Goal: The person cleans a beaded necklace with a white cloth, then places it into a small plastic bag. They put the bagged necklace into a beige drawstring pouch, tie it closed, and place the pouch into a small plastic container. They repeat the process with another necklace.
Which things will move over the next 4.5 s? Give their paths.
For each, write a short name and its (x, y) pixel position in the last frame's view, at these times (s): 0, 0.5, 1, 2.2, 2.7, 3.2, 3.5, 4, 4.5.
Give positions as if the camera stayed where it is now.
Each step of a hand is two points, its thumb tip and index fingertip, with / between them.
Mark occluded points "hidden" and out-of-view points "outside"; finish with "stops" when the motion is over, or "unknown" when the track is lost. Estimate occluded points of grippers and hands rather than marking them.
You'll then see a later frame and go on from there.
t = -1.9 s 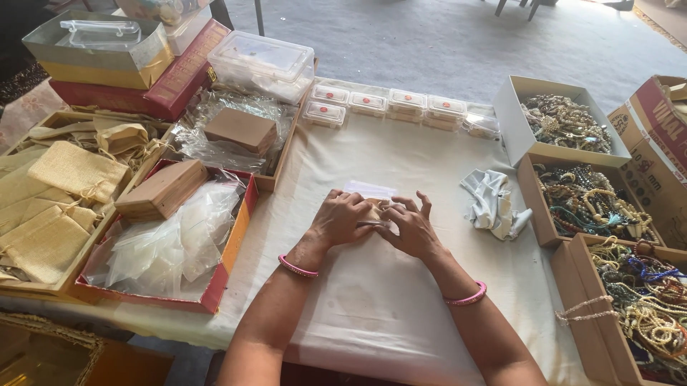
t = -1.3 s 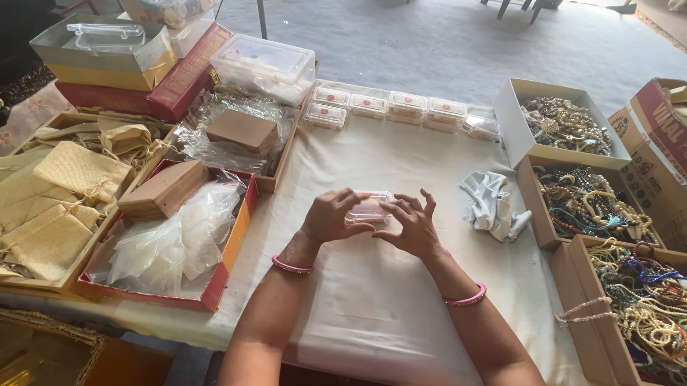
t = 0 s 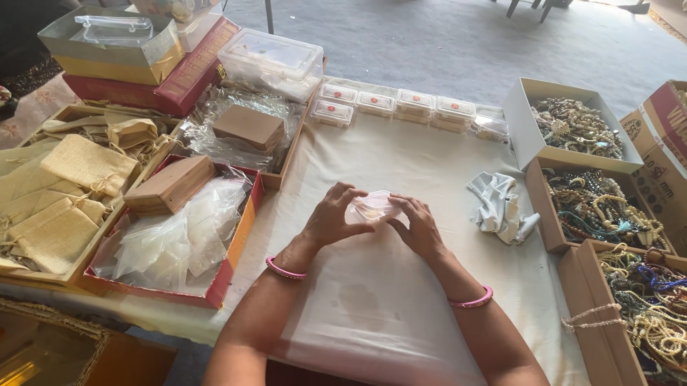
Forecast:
small clear plastic container: (375, 208) (380, 205) (373, 213) (370, 215) (374, 209) (381, 208) (380, 208) (374, 203) (380, 103)
left hand: (373, 228)/(363, 192) (373, 217)/(368, 194) (363, 211)/(360, 186) (361, 246)/(358, 212) (361, 221)/(365, 193) (366, 216)/(373, 197) (366, 217)/(372, 187) (373, 249)/(359, 176) (375, 247)/(371, 200)
right hand: (387, 221)/(390, 198) (391, 218)/(394, 194) (385, 223)/(398, 194) (387, 223)/(395, 199) (382, 221)/(386, 197) (387, 216)/(392, 193) (385, 218)/(396, 189) (372, 221)/(376, 202) (383, 114)/(386, 107)

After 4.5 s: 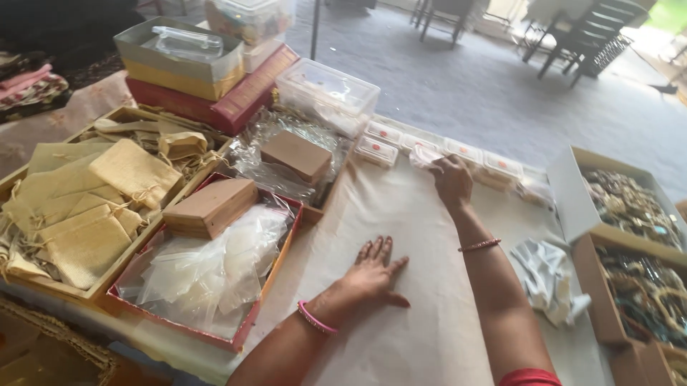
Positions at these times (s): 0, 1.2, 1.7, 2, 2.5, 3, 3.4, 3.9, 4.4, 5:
dark brown beaded necklace: hidden hidden hidden hidden hidden hidden outside (644, 309) (412, 346) (414, 321)
left hand: (405, 308)/(405, 256) (404, 305)/(403, 255) (406, 308)/(404, 262) (409, 289)/(403, 272) (407, 292)/(403, 277) (405, 293)/(404, 278) (406, 294)/(403, 279) (490, 312)/(474, 269) (441, 329)/(429, 304) (440, 284)/(437, 276)
right hand: (428, 169)/(433, 162) (534, 176)/(553, 168) outside outside outside outside outside outside outside outside

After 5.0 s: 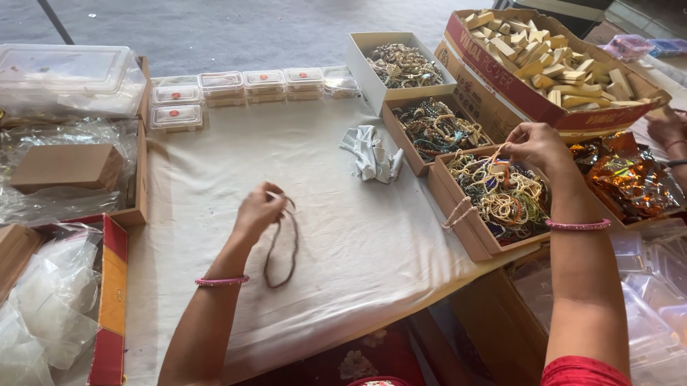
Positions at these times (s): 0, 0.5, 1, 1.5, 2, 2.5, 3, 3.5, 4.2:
dark brown beaded necklace: (282, 244) (279, 227) (278, 226) (277, 227) (277, 227) (277, 228) (278, 227) (277, 226) (312, 164)
left hand: (287, 202)/(283, 197) (251, 182)/(250, 171) (249, 182)/(248, 172) (249, 183)/(249, 174) (249, 183)/(248, 174) (249, 184)/(248, 175) (251, 183)/(250, 174) (257, 173)/(256, 163) (314, 103)/(324, 97)
right hand: (505, 151)/(509, 146) (503, 183)/(511, 177) (501, 162)/(501, 164) (515, 180)/(520, 175) (509, 189)/(517, 190) (522, 168)/(527, 167) (516, 199)/(515, 192) (519, 93)/(519, 89) (333, 175)/(330, 166)

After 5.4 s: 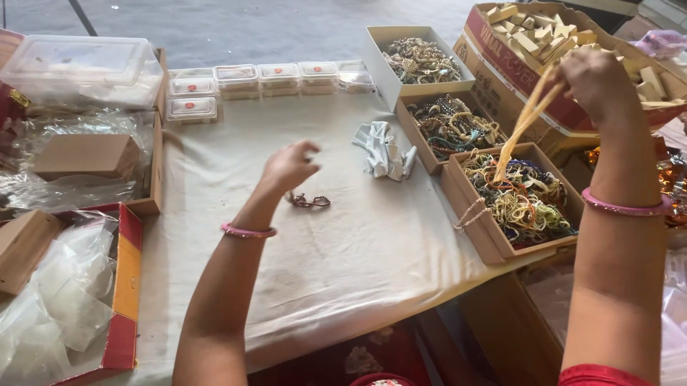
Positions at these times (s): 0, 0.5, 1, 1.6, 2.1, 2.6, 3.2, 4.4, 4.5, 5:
white cleaning cloth: (383, 150) (383, 153) (251, 180) (318, 136) (272, 160) (250, 168) (312, 144) (259, 178) (280, 170) (234, 191)
dark brown beaded necklace: (307, 199) (335, 191) (333, 192) (294, 183) (277, 184) (320, 175) (291, 178) (269, 185) (278, 182) (309, 176)
cream bead strands: (528, 116) (495, 172) stops
left hand: (319, 168)/(316, 150) (298, 172)/(292, 157) (260, 188)/(247, 181) (256, 184)/(250, 174) (251, 187)/(247, 179) (254, 184)/(246, 184) (251, 186)/(243, 183) (245, 188)/(240, 183) (247, 187)/(242, 184) (256, 188)/(248, 192)
right hand: (567, 57)/(553, 72) (382, 155)/(392, 130) (280, 192)/(267, 184) (337, 154)/(335, 143) (300, 179)/(301, 167) (280, 186)/(272, 169) (327, 161)/(332, 147) (309, 184)/(296, 176) (325, 172)/(319, 168) (274, 200)/(264, 184)

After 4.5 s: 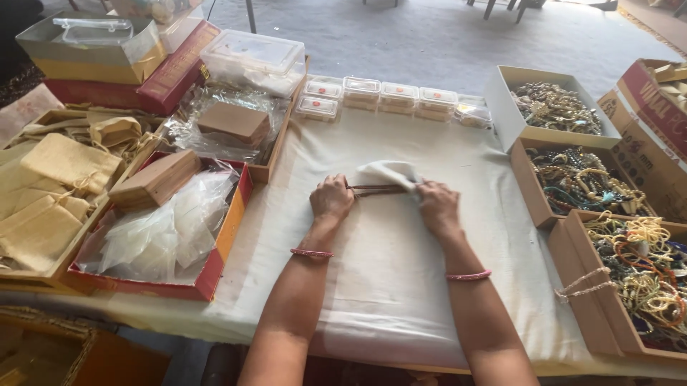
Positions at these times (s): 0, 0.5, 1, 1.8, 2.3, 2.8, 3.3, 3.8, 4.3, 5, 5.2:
white cleaning cloth: (392, 174) (351, 181) (443, 164) (416, 166) (390, 190) (367, 187) (430, 175) (372, 166) (422, 165) (548, 173) (503, 148)
dark brown beaded necklace: (376, 190) (407, 191) (390, 190) (385, 191) (359, 195) (403, 181) (382, 193) (371, 197) (379, 195) (446, 180) (406, 195)
left hand: (347, 188)/(343, 184) (356, 190)/(347, 192) (348, 189)/(343, 183) (349, 189)/(341, 180) (339, 188)/(333, 181) (362, 193)/(346, 188) (353, 186)/(346, 185) (352, 194)/(347, 187) (345, 179)/(344, 181) (428, 149)/(428, 152) (370, 191)/(368, 179)
right hand: (422, 192)/(416, 187) (371, 205)/(365, 188) (452, 186)/(455, 181) (436, 178)/(438, 173) (423, 194)/(413, 187) (388, 200)/(373, 195) (456, 188)/(454, 185) (397, 189)/(392, 177) (451, 185)/(442, 177) (513, 182)/(538, 181) (479, 172)/(493, 162)

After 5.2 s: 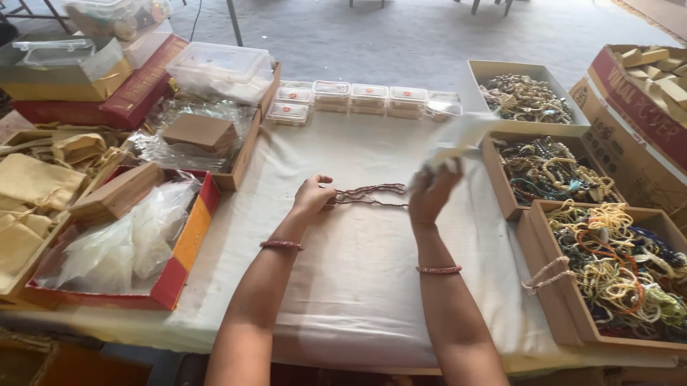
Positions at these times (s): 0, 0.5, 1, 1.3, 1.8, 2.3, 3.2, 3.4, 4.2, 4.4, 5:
white cleaning cloth: (453, 143) (355, 174) (324, 185) (328, 190) (397, 164) (376, 177) (408, 173) (378, 156) (338, 180) (366, 182) (337, 185)
dark brown beaded necklace: (369, 195) (340, 194) (376, 192) (377, 192) (354, 193) (344, 189) (358, 189) (349, 192) (377, 188) (339, 192) (378, 190)
left hand: (333, 194)/(331, 183) (317, 192)/(314, 183) (323, 192)/(316, 187) (320, 195)/(321, 191) (319, 191)/(320, 189) (320, 188)/(314, 190) (321, 194)/(317, 192) (321, 195)/(317, 193) (318, 195)/(314, 194) stops
right hand: (432, 168)/(445, 157) (368, 195)/(373, 191) (335, 205)/(328, 188) (329, 210)/(323, 191) (394, 179)/(397, 170) (376, 187)/(371, 182) (407, 187)/(406, 178) (376, 177)/(372, 165) (346, 195)/(333, 184) (369, 192)/(364, 185) (337, 204)/(337, 190)

